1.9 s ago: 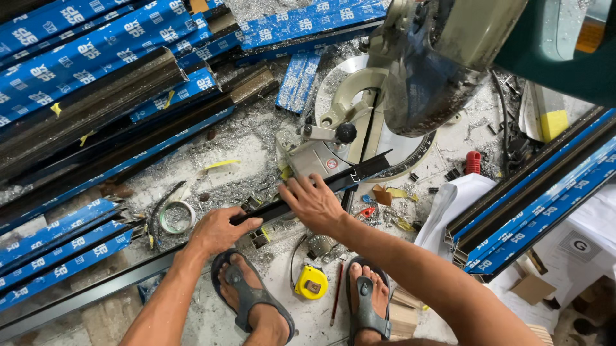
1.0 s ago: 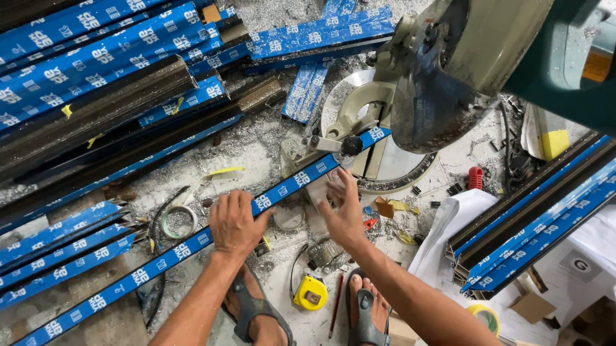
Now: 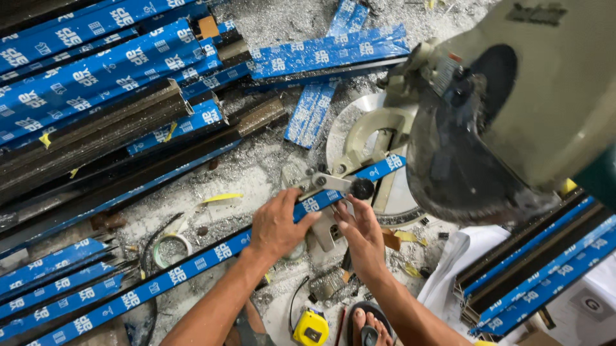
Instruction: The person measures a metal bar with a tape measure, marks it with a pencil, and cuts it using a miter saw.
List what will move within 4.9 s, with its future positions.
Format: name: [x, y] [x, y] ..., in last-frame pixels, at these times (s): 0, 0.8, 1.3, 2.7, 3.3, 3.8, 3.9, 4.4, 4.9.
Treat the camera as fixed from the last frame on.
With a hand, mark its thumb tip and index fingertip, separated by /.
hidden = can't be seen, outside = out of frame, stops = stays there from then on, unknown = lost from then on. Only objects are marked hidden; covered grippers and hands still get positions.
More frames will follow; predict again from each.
long black metal bar with blue film: [221, 252] [224, 251] [205, 260] [198, 266] [224, 248] [226, 243] [226, 244] [225, 247] [233, 240]
miter saw with green handle: [510, 115] [510, 115] [510, 115] [510, 115] [510, 115] [514, 92] [507, 99] [471, 154] [448, 165]
left hand: [322, 217]/[300, 196] [324, 212]/[302, 199] [322, 211]/[299, 183] [323, 209]/[299, 183] [322, 208]/[298, 184] [323, 206]/[292, 173] [321, 207]/[292, 174] [322, 208]/[295, 182] [320, 208]/[294, 180]
right hand: [340, 224]/[350, 199] [345, 221]/[351, 204] [372, 223]/[357, 176] [352, 198]/[362, 183] [347, 194]/[366, 189] outside outside [529, 260]/outside [464, 270]/[558, 239]

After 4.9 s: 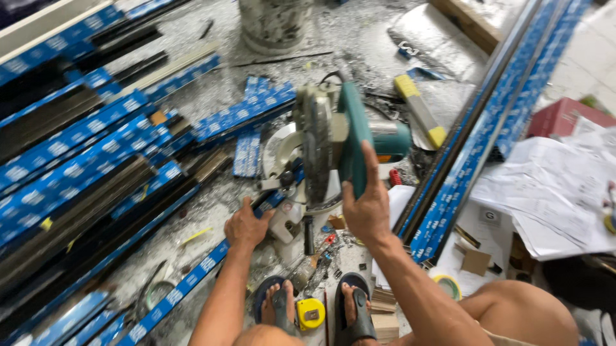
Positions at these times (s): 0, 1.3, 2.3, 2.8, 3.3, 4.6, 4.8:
miter saw with green handle: [332, 144] [332, 143] [331, 148] [331, 149] [329, 151] [330, 97] [330, 97]
right hand: [344, 187]/[365, 144] [344, 190]/[362, 150] [340, 201]/[357, 170] [340, 202]/[356, 172] [338, 205]/[353, 179] [352, 159]/[348, 149] [318, 168]/[330, 157]

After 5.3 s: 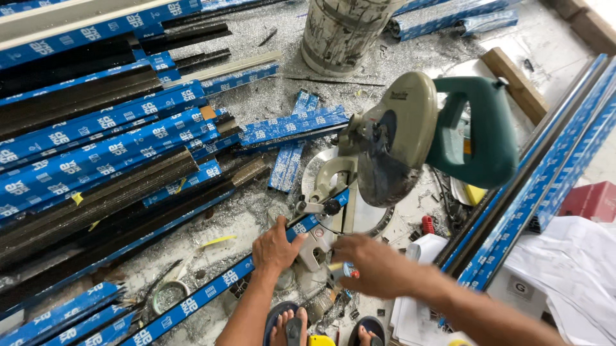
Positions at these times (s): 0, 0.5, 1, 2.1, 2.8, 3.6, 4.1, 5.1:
long black metal bar with blue film: [236, 272] [234, 274] [212, 290] [188, 308] [187, 309] [185, 307] [195, 301] [218, 284]
miter saw with green handle: [419, 135] [419, 135] [416, 153] [382, 179] [381, 184] [402, 172] [411, 148] [411, 148]
left hand: [305, 234]/[285, 223] [305, 235]/[285, 223] [305, 235]/[282, 219] [307, 233]/[288, 227] [303, 240]/[285, 221] [304, 237]/[283, 222] [304, 237]/[283, 222] [301, 249]/[277, 229]
right hand: [336, 275]/[332, 263] [436, 103]/[473, 25] [454, 149]/[477, 91] [408, 233]/[437, 202] [391, 247]/[420, 223] [424, 199]/[478, 148] [424, 159]/[447, 131] [321, 223]/[316, 226]

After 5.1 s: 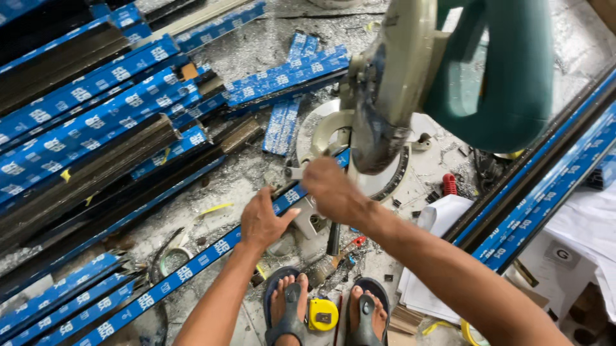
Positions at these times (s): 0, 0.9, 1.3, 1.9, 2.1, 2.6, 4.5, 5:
long black metal bar with blue film: [217, 251] [328, 219] [302, 230] [343, 218] [319, 218] stops
red pencil: [338, 320] [338, 320] [338, 320] [338, 320] [338, 320] [332, 330] [391, 210] [463, 149]
left hand: [298, 215]/[273, 194] [310, 227]/[305, 240] [272, 277]/[257, 258] [280, 247]/[259, 225] [317, 276]/[300, 256] [319, 330]/[322, 298] unknown
right hand: [310, 189]/[305, 193] [349, 209]/[348, 211] [410, 160]/[410, 170] [346, 309]/[341, 309] [341, 305]/[341, 307] [338, 307]/[337, 304] [387, 206]/[386, 213] [443, 150]/[438, 152]

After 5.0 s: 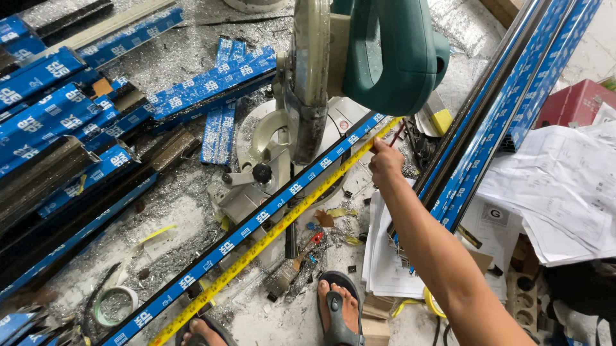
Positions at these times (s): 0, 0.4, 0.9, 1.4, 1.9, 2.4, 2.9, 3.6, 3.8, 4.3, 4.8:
red pencil: [396, 136] [388, 132] [390, 142] [389, 135] [378, 130] [347, 189] [297, 227] [290, 219] stops
right hand: [379, 139]/[375, 142] [369, 138]/[370, 143] [375, 140]/[375, 145] [375, 142]/[373, 144] [364, 139]/[367, 144] [330, 185]/[310, 197] [247, 245]/[243, 245] [255, 241]/[250, 243] stops

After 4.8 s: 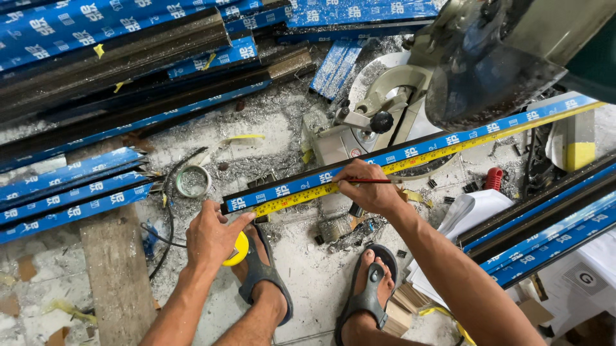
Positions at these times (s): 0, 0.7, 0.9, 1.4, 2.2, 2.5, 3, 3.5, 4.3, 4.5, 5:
red pencil: [369, 181] [369, 180] [368, 179] [367, 180] [367, 180] [366, 178] [366, 178] [398, 189] [377, 278] stops
right hand: [340, 182]/[333, 181] [339, 182]/[333, 180] [339, 183]/[333, 180] [338, 182]/[333, 181] [338, 181]/[333, 180] [339, 183]/[333, 181] [338, 183]/[333, 181] [365, 170]/[356, 166] [354, 255]/[349, 247] stops

